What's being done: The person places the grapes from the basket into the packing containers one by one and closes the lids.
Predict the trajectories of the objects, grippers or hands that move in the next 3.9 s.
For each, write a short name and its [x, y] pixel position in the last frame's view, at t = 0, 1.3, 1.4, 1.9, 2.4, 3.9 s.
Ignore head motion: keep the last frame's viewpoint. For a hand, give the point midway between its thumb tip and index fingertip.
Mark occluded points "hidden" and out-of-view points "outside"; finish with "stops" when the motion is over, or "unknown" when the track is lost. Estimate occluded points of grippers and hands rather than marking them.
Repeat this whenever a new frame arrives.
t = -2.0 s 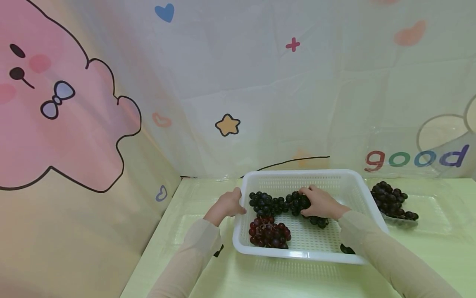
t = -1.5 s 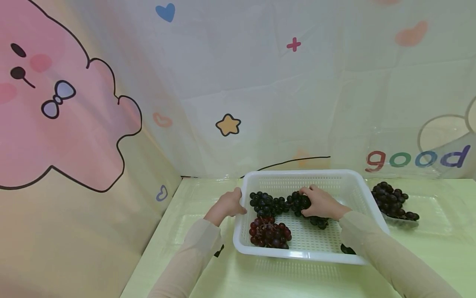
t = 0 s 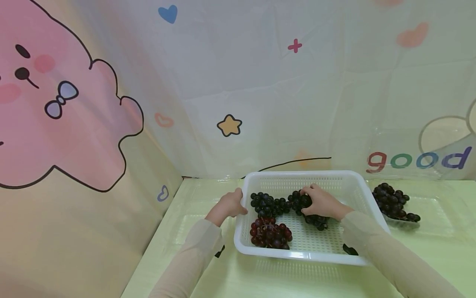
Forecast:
large dark grape bunch with green leaf: [308, 209] [315, 197] [316, 197] [322, 190] [332, 185] [364, 175]
right hand: [298, 199] [306, 188] [306, 187] [313, 180] [321, 175] [350, 164]

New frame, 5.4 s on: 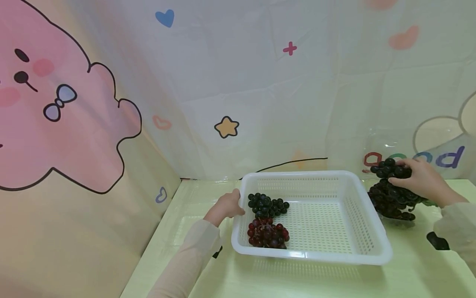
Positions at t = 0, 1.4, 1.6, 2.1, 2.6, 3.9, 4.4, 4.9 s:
large dark grape bunch with green leaf: [398, 181] [414, 193] [415, 195] [418, 197] [419, 202] [421, 204] stops
right hand: [383, 170] [400, 179] [402, 180] [406, 185] [408, 190] [420, 186] unknown

